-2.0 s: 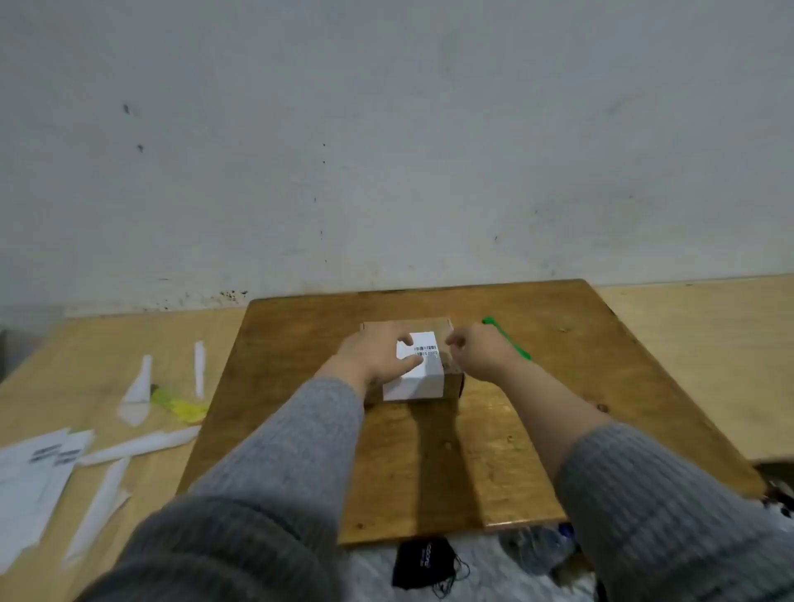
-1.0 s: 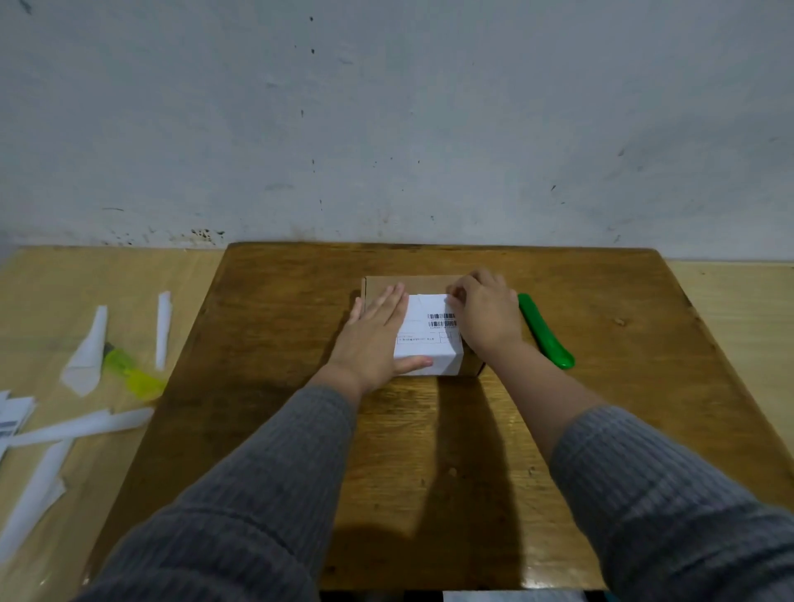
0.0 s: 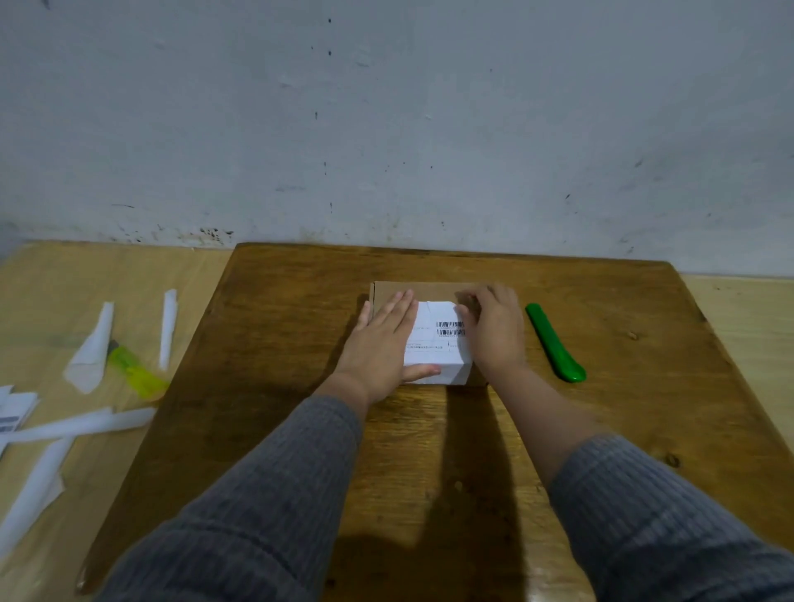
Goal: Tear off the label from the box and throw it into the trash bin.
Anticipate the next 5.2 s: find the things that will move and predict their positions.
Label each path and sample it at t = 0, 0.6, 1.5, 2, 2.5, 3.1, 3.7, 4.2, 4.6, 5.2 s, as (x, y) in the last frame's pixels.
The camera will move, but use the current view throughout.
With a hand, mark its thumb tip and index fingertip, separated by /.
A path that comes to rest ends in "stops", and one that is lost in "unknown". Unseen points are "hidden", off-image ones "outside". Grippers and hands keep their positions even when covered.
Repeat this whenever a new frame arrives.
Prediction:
small brown cardboard box: (431, 331) (431, 330) (431, 333) (431, 333) (430, 333) (432, 334) (432, 318) (431, 314) stops
white barcode label: (437, 341) (435, 341) (434, 340) (432, 342) (427, 341) (431, 341) (430, 324) stops
left hand: (440, 362)/(414, 291) (440, 363)/(414, 291) (440, 363)/(408, 287) (443, 363)/(407, 286) (410, 374)/(386, 292) (410, 367)/(387, 295) (409, 347)/(391, 280) (409, 347)/(392, 280) (409, 346)/(391, 280) (412, 340)/(395, 278)
right hand: (464, 304)/(465, 293) (456, 297)/(453, 306) (443, 311)/(443, 298) (442, 305)/(440, 310) (423, 303)/(420, 295) (427, 302)/(425, 306) (439, 289)/(434, 277) (428, 298)/(421, 283) (420, 303)/(423, 304) (441, 292)/(442, 292)

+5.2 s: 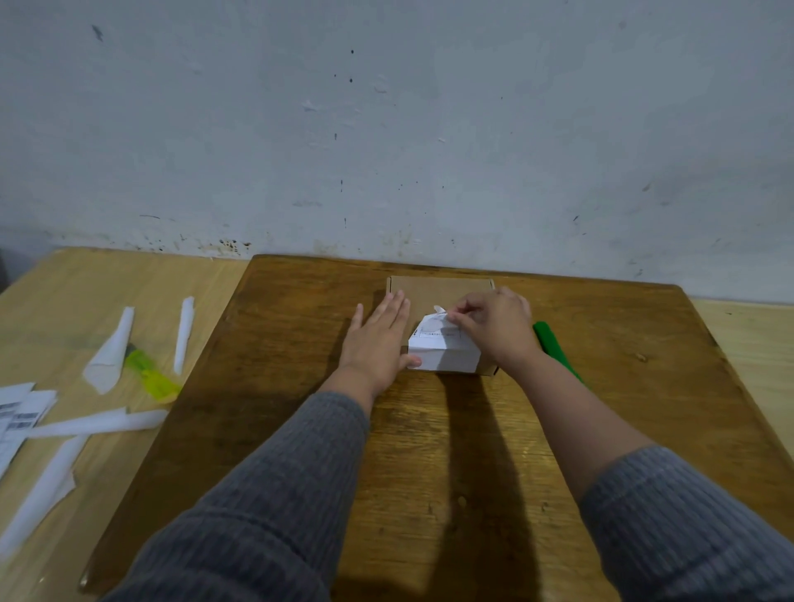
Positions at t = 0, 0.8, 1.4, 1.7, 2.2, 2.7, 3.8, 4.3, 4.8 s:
small brown cardboard box: (442, 323) (442, 319) (442, 317) (439, 316) (442, 313) (442, 308) (445, 299) (442, 300) (432, 290)
white barcode label: (443, 343) (440, 346) (443, 346) (433, 348) (431, 350) (438, 346) (435, 350) (460, 357) (493, 349)
left hand: (420, 353)/(405, 291) (418, 350)/(403, 291) (419, 349)/(407, 288) (415, 350)/(411, 297) (410, 342)/(413, 293) (409, 342)/(420, 295) (408, 319)/(412, 291) (410, 317)/(417, 294) (485, 321)/(487, 314)
right hand: (449, 307)/(451, 307) (437, 313)/(429, 320) (440, 305)/(434, 302) (429, 328)/(423, 313) (435, 322)/(432, 325) (455, 331)/(450, 329) (440, 330)/(437, 323) (473, 336)/(473, 332) (507, 322)/(505, 309)

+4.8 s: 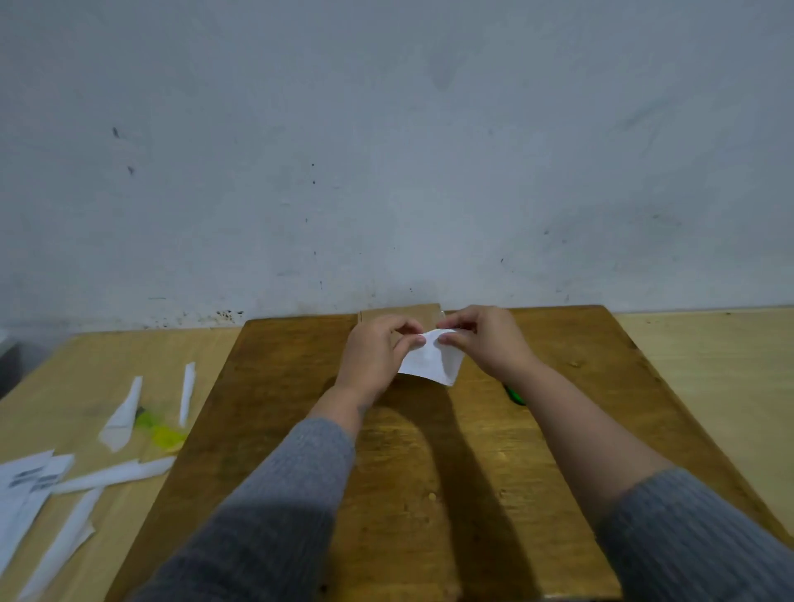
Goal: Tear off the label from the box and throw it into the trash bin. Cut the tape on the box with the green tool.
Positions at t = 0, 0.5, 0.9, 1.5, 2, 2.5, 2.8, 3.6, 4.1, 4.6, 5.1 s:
small brown cardboard box: (403, 317) (403, 317) (403, 317) (403, 317) (403, 317) (403, 317) (403, 317) (403, 317) (403, 317) (403, 317) (400, 343)
white barcode label: (433, 357) (490, 462) (753, 588) outside outside outside outside hidden hidden hidden hidden
green utility knife: (514, 393) (514, 393) (514, 393) (514, 393) (514, 393) (514, 393) (514, 393) (514, 393) (514, 393) (514, 393) (494, 357)
left hand: (423, 336)/(424, 331) (487, 413)/(485, 423) (753, 517)/outside outside outside outside outside outside (629, 431)/(626, 433) (460, 366)/(469, 368) (433, 332)/(420, 311)
right hand: (439, 335)/(438, 327) (492, 418)/(494, 422) outside outside outside outside outside outside (686, 434)/(677, 433) (521, 373)/(515, 376) (497, 365)/(496, 345)

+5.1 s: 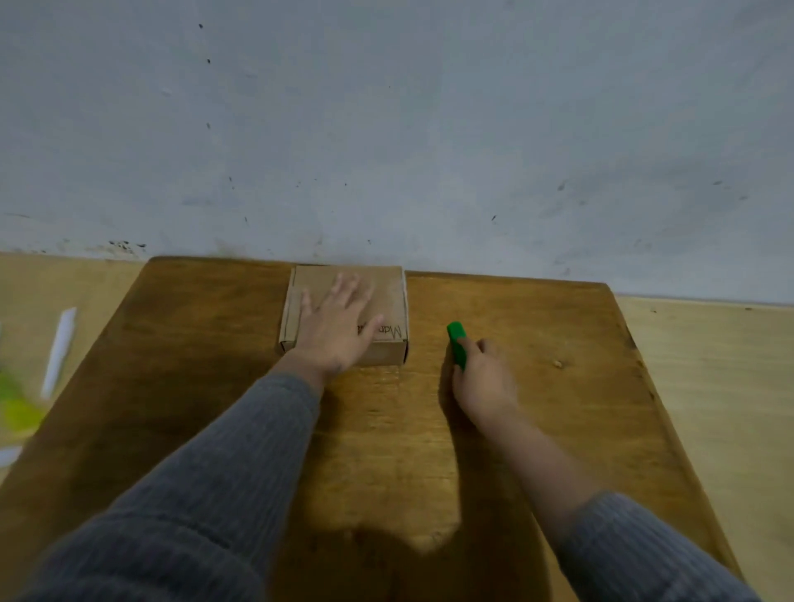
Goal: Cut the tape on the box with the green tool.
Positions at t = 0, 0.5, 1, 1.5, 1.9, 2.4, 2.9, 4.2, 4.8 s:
green utility knife: (459, 346) (444, 315) (423, 299) (406, 281) (407, 298) (409, 327) (412, 343) (409, 298) (425, 341)
left hand: (382, 314)/(372, 280) (375, 310)/(371, 277) (393, 341)/(370, 282) (381, 337)/(371, 279) (386, 333)/(371, 281) (392, 333)/(370, 283) (394, 335)/(370, 284) (387, 332)/(369, 282) (394, 336)/(372, 287)
right hand: (459, 361)/(463, 332) (438, 308)/(444, 288) (420, 303)/(426, 276) (406, 292)/(409, 274) (399, 318)/(408, 293) (413, 342)/(408, 318) (416, 353)/(413, 330) (409, 314)/(408, 302) (428, 347)/(431, 326)

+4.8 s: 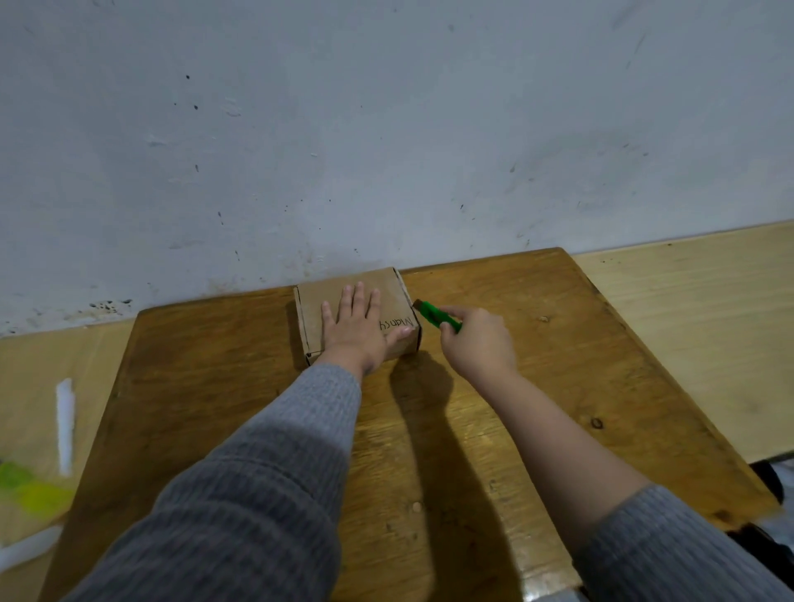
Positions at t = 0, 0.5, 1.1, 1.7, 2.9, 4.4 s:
small brown cardboard box: (356, 317) (359, 317) (365, 317) (342, 390) (334, 405) (334, 400)
green utility knife: (439, 318) (428, 261) (385, 257) (405, 361) (339, 336) (483, 320)
left hand: (407, 323)/(373, 286) (408, 322)/(376, 286) (377, 313)/(343, 291) (358, 361)/(307, 339) (352, 381)/(305, 348) (355, 377)/(306, 344)
right hand: (447, 320)/(441, 303) (431, 273)/(424, 250) (387, 265)/(375, 260) (406, 363)/(391, 353) (369, 321)/(334, 312) (485, 342)/(481, 308)

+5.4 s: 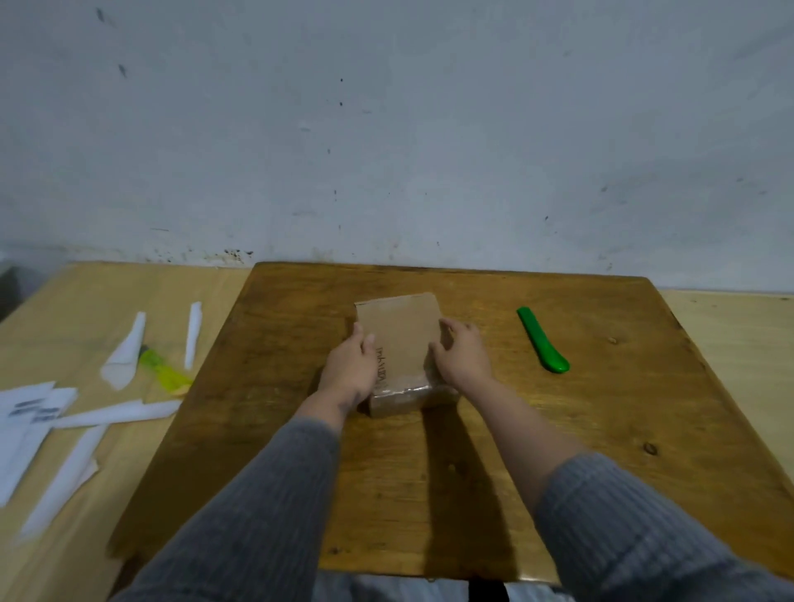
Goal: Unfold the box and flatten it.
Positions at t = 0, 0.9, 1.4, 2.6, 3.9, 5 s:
small brown cardboard box: (403, 353) (421, 359) (425, 353) (471, 324) (477, 329) (461, 342)
left hand: (369, 331)/(356, 319) (369, 346)/(372, 339) (388, 351)/(377, 325) (469, 306)/(450, 277) (486, 307)/(465, 275) (452, 326)/(427, 282)
right hand: (434, 338)/(446, 313) (387, 367)/(401, 333) (397, 349)/(403, 322) (496, 299)/(486, 278) (503, 301)/(492, 280) (518, 328)/(519, 285)

